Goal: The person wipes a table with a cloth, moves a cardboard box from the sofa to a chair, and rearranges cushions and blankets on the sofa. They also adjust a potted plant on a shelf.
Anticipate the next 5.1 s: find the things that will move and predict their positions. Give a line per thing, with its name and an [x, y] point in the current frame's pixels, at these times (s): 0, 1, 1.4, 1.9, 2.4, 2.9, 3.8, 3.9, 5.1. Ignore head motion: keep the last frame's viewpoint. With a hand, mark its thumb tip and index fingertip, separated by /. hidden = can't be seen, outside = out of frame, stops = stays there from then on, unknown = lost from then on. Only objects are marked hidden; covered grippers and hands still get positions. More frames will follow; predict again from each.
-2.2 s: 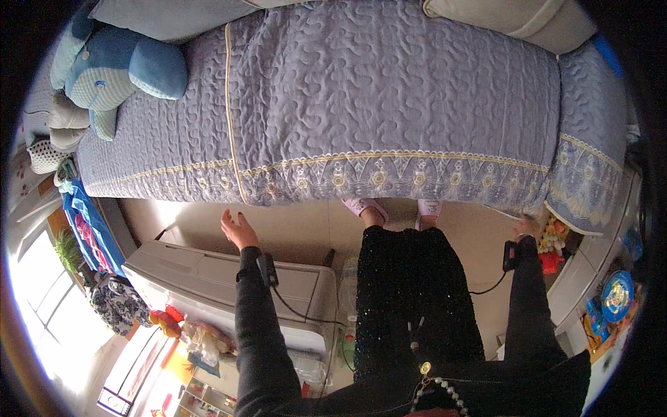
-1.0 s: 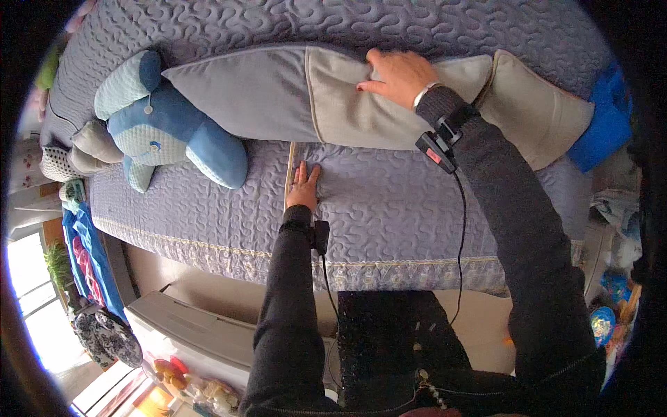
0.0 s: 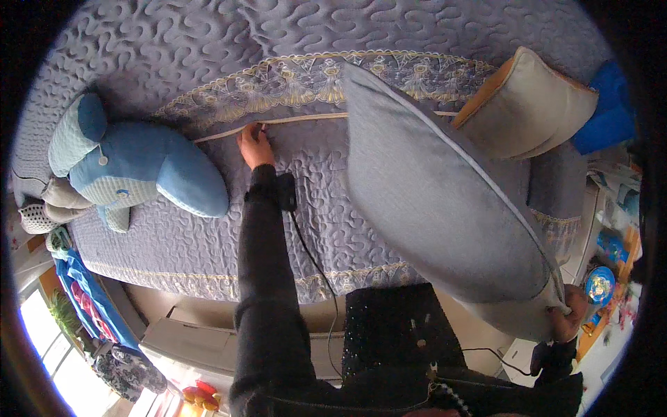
long grey and beige pillow: [448, 208] [304, 91] [294, 100] stops
left hand: [262, 136]/[256, 127] [316, 275]/[304, 256] [307, 309]/[301, 292] [320, 382]/[316, 370] [302, 406]/[296, 397] [354, 401]/[347, 388] [346, 386]/[331, 368] [350, 386]/[335, 366] outside/[349, 411]
right hand: [549, 312]/[560, 295] [380, 49]/[387, 43] [441, 184]/[425, 165] [538, 186]/[530, 174] unknown

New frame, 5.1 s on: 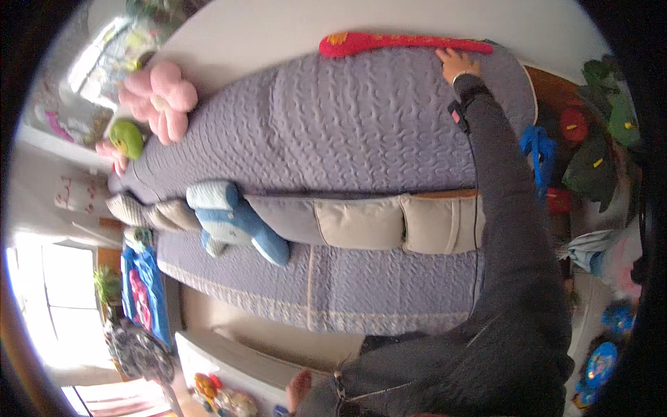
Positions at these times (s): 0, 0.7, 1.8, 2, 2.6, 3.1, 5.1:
left hand: [307, 375]/[305, 368] [303, 375]/[302, 366] [283, 358]/[281, 351] [292, 336]/[288, 331] [274, 318]/[275, 316] [282, 313]/[282, 317] [255, 328]/[258, 327]
right hand: [447, 63]/[440, 50] [431, 177]/[424, 163] [339, 318]/[338, 310] [328, 308]/[321, 294] [320, 316]/[308, 286] [320, 315]/[308, 288] [318, 301]/[323, 296]

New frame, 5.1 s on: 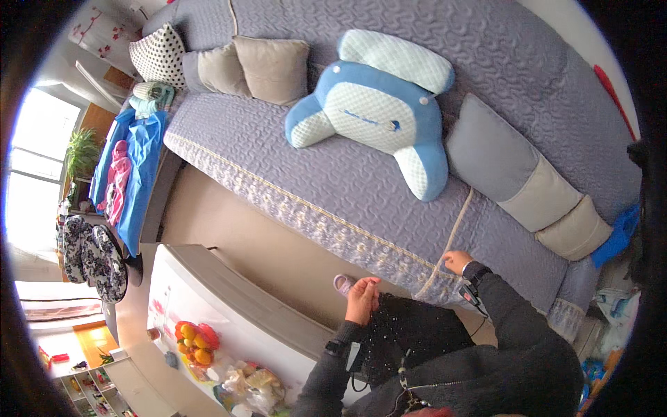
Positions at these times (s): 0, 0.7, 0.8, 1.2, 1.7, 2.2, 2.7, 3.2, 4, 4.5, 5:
beige square cushion with striped back: [273, 70] [273, 70] [273, 70] [273, 70] [258, 77] [272, 75] [286, 70] stops
long grey and beige pillow: [215, 71] [215, 71] [215, 71] [215, 71] [215, 71] [215, 71] [215, 71] [203, 74] [191, 74] stops
left hand: [371, 282]/[377, 283] [217, 236]/[220, 238] [202, 223]/[205, 228] [180, 195]/[185, 197] [178, 172]/[184, 171] [168, 157]/[173, 155] [164, 161]/[168, 159] [151, 151]/[155, 150] [195, 137]/[195, 128] [196, 142]/[197, 130] [193, 182]/[201, 175]
right hand: [444, 263]/[444, 258] [402, 150]/[411, 137] [399, 137]/[411, 126] [364, 79]/[371, 65] [271, 97]/[274, 93] [291, 73]/[301, 63] [246, 60]/[242, 47] [216, 61]/[222, 59] [227, 91]/[225, 85] [216, 174]/[228, 152] [227, 199]/[234, 192]

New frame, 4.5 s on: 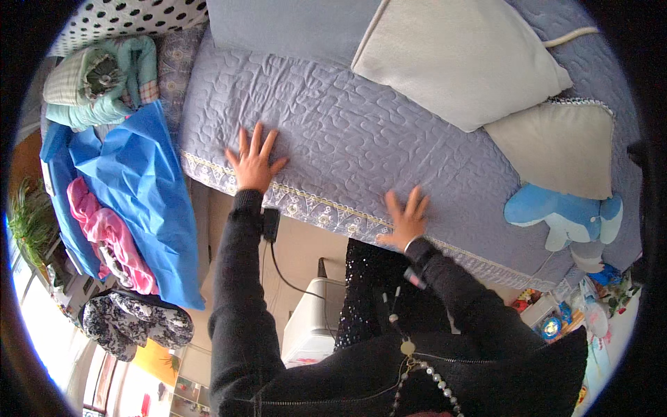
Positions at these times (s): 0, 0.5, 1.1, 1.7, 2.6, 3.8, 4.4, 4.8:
green checked bolster pillow: [83, 77] [83, 77] [83, 77] [83, 77] [73, 75] hidden outside outside
teal pineapple-print quilt: [109, 102] [109, 102] [109, 102] [109, 102] [109, 102] [109, 102] [109, 102] [94, 88]
left hand: [285, 160]/[276, 130] [310, 234]/[320, 218] [249, 302]/[227, 289] [164, 298]/[147, 286] [144, 222]/[138, 207] [133, 159]/[141, 106] [135, 179]/[141, 167] [132, 211]/[138, 200]
right hand: [384, 237]/[394, 194] [401, 260]/[399, 242] [433, 238]/[429, 227] [190, 162]/[185, 148] [104, 61]/[89, 54] unknown

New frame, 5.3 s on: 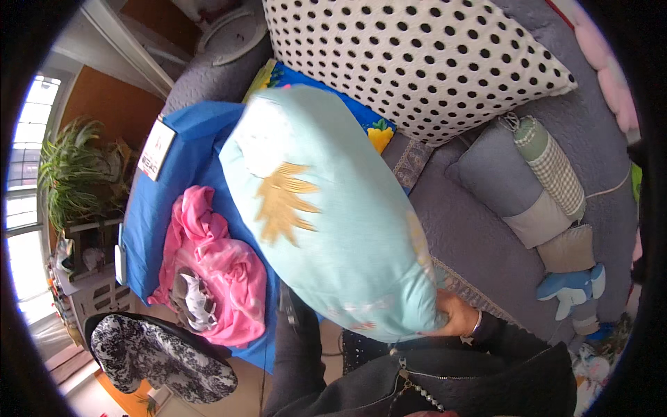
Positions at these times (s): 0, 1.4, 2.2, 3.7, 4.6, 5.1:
teal pineapple-print quilt: [328, 214] [531, 344] [559, 286] [484, 231] [483, 144] [498, 156]
left hand: [281, 228]/[298, 212] [533, 338]/[559, 347] [614, 297]/[618, 297] [551, 271]/[535, 233] unknown
right hand: [425, 335]/[422, 317] [530, 416]/[526, 416] [592, 320]/[604, 313] [518, 293]/[536, 289] [469, 295]/[502, 271] [505, 244]/[505, 235]

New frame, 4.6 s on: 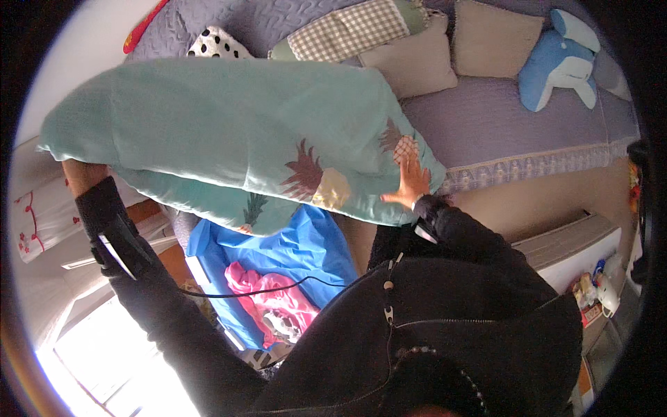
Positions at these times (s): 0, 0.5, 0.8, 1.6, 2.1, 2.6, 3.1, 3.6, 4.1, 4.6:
teal pineapple-print quilt: [250, 136] [287, 105] [305, 101] [371, 111] [474, 116] outside [473, 19] [389, 20] stops
left hand: [80, 140]/[83, 117] [162, 52]/[137, 46] [378, 180]/[363, 148] [329, 175]/[320, 166] [182, 251]/[167, 222] unknown
right hand: [384, 200]/[404, 151] [356, 143]/[354, 135] [390, 130]/[377, 131] [492, 96]/[482, 101] unknown

